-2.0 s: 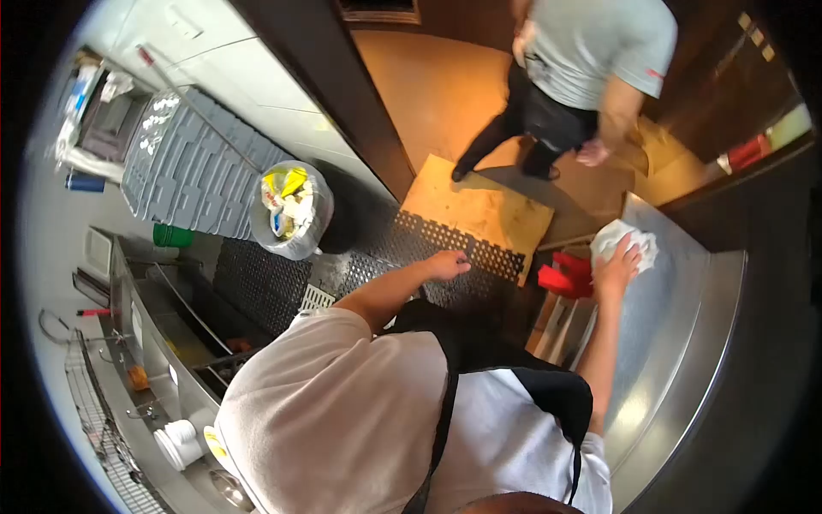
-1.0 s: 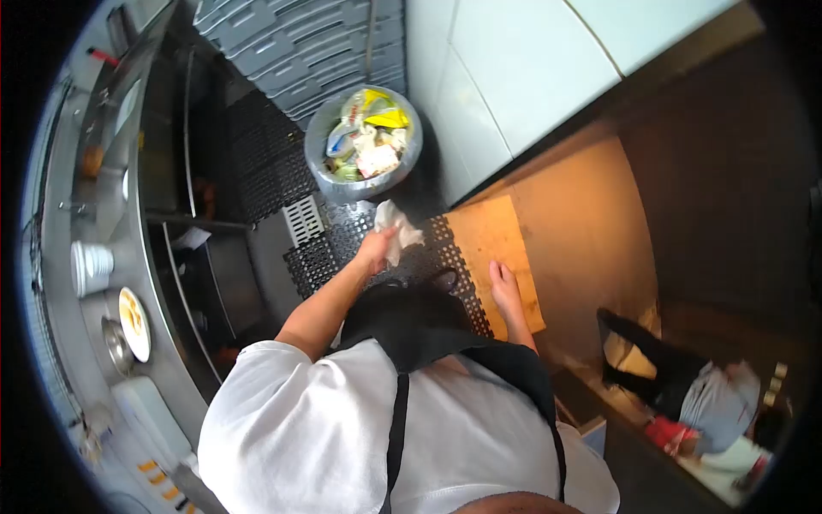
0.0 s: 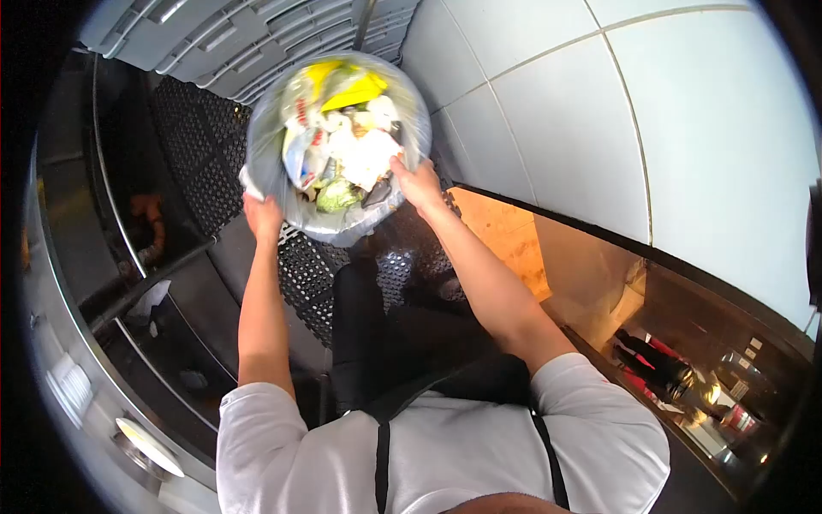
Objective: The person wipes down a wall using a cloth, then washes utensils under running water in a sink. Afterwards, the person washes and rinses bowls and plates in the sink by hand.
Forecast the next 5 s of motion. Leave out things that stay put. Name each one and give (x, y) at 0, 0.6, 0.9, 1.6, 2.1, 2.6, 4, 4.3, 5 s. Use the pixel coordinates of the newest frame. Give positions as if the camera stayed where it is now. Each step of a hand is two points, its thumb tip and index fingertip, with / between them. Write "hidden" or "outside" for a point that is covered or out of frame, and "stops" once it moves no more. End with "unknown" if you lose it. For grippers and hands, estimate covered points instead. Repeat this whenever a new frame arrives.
white cleaning cloth: (250, 184) (411, 240) (596, 201) (500, 148) (415, 52) (201, 80) (528, 148) (572, 113) (498, 152)
trash bin lined with a plastic bag: (338, 144) (306, 161) stops
dustpan with a long metal handle: (365, 23) (365, 23) (365, 23) (519, 121) outside (184, 44) (219, 79) stops
left hand: (268, 196)/(255, 190) (413, 239)/(396, 228) (604, 229)/(595, 172) (505, 158)/(503, 144) (415, 64)/(393, 41) (208, 73)/(184, 85) (536, 166)/(548, 135) (571, 140)/(578, 109) (521, 173)/(513, 149)
right hand: (392, 160)/(416, 163) (548, 251)/(539, 248) (655, 231)/(655, 197) (490, 283)/(546, 274) (486, 213)/(523, 192) (497, 216)/(499, 204) (584, 242)/(609, 232) (600, 238)/(630, 217) (599, 231)/(628, 213)

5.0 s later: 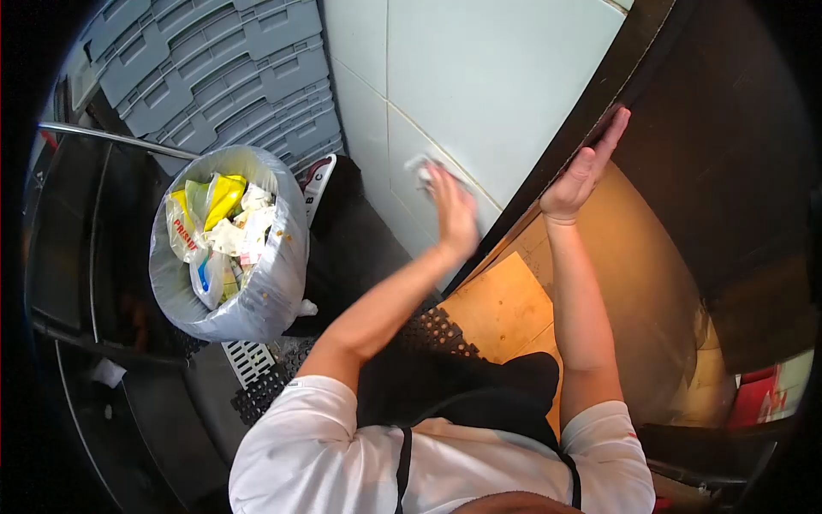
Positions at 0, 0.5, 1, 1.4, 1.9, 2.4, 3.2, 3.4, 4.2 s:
white cleaning cloth: (424, 172) (515, 155) (404, 116) (389, 100) (395, 131) (399, 159) (420, 203) (403, 181) (414, 187)
left hand: (468, 191)/(443, 162) (551, 217)/(542, 145) (430, 114)/(407, 101) (428, 113)/(404, 97) (411, 139)/(393, 129) (422, 167)/(406, 157) (458, 196)/(428, 187) (436, 184)/(414, 174) (456, 196)/(422, 176)

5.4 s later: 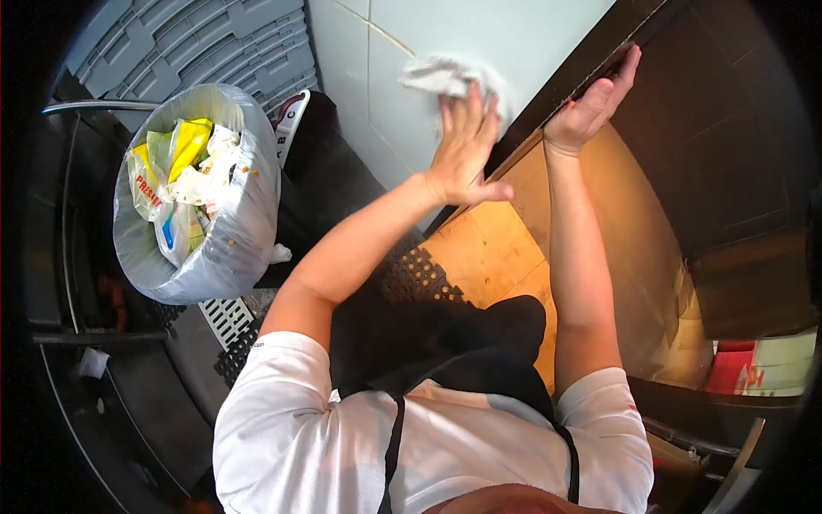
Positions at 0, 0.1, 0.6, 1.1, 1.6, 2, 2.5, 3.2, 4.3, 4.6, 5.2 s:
white cleaning cloth: (452, 80) (467, 65) (471, 47) (424, 168) (429, 159) (405, 159) (420, 149) (392, 192) (365, 160) (382, 197) (400, 212)
left hand: (515, 190)/(486, 94) (526, 185)/(499, 80) (568, 123)/(551, 21) (433, 150)/(420, 149) (474, 184)/(439, 151) (442, 170)/(416, 153) (471, 190)/(443, 150) (394, 172)/(393, 182) (381, 148)/(376, 150) (388, 183)/(398, 182) (404, 202)/(417, 206)
right hand: (610, 85)/(629, 49) (612, 87)/(628, 50) (611, 81)/(632, 54) (613, 81)/(629, 50) (618, 90)/(624, 57) (622, 94)/(622, 56) (617, 88)/(621, 50) (617, 90)/(616, 56) (637, 96)/(641, 73) (638, 102)/(644, 80) (644, 106)/(652, 87)

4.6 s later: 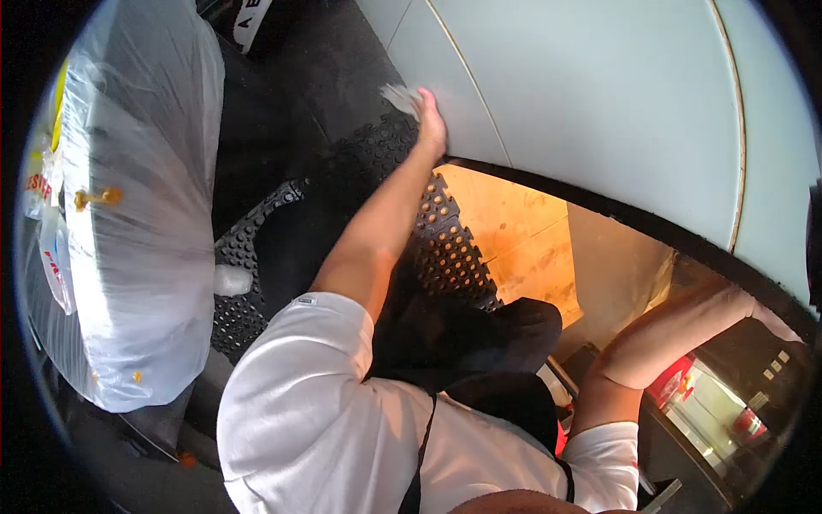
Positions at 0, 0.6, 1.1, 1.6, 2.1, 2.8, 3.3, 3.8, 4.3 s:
white cleaning cloth: (403, 100) (420, 122) (548, 117) (610, 114) (551, 115) hidden (789, 259) hidden (557, 97)
left hand: (420, 87)/(430, 82) (432, 112)/(443, 115) (599, 207)/(567, 122) (625, 277)/(643, 158) (594, 193)/(569, 123) unknown

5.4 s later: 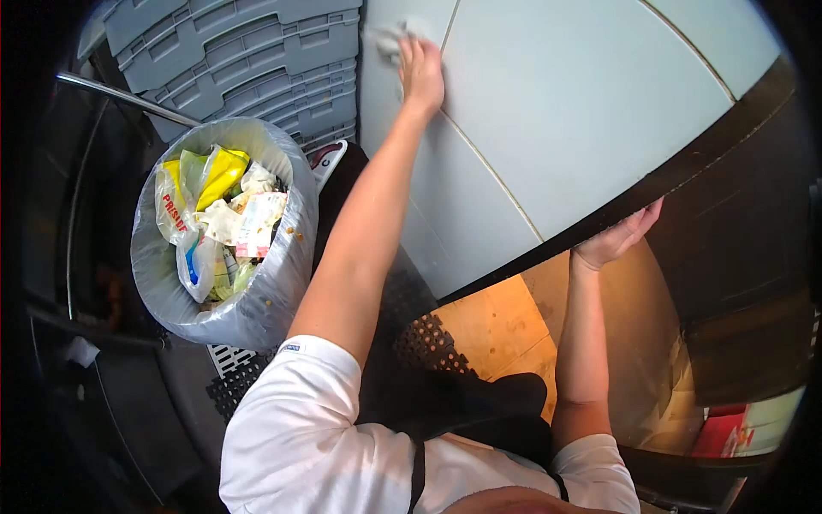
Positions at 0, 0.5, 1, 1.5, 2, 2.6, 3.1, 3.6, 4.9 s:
white cleaning cloth: (398, 42) (428, 12) outside outside outside (683, 8) outside (532, 204) hidden
left hand: (431, 45)/(415, 36) (472, 26)/(449, 7) (592, 16)/outside (707, 42)/outside outside (706, 94)/(701, 4) (560, 35)/outside (527, 210)/(540, 186) unknown
right hand: (642, 207)/(659, 182) (641, 208)/(659, 183) (641, 207)/(662, 185) (643, 207)/(664, 186) (643, 210)/(663, 188) (641, 206)/(661, 185) (641, 208)/(663, 188) (613, 257)/(641, 231) unknown

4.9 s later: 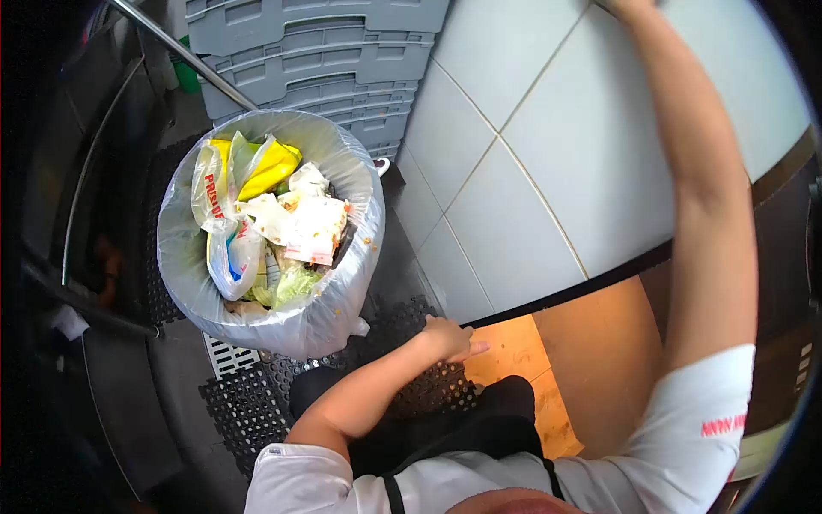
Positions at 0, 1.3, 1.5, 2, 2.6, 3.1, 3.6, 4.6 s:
white cleaning cloth: hidden (452, 208) (466, 67) (449, 256) (544, 88) (518, 239) (504, 283) (627, 138)

